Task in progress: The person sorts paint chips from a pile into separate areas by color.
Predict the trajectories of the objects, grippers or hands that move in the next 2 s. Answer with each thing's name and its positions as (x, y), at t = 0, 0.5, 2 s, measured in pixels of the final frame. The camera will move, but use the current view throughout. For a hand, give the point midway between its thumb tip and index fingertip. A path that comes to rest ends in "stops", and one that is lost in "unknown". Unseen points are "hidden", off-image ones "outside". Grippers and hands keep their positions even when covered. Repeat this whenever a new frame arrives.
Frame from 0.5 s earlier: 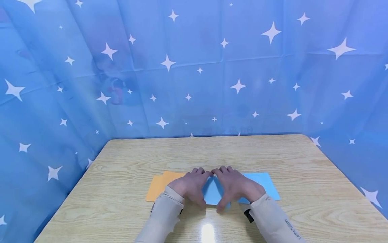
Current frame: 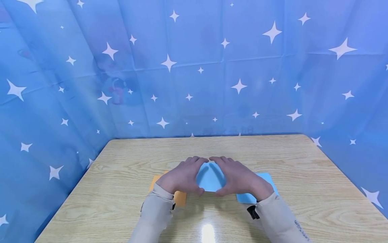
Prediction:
light blue paint chip: (211, 177) (217, 174) (253, 182)
left hand: (211, 177) (216, 173) (252, 184)
right hand: (217, 176) (223, 172) (257, 184)

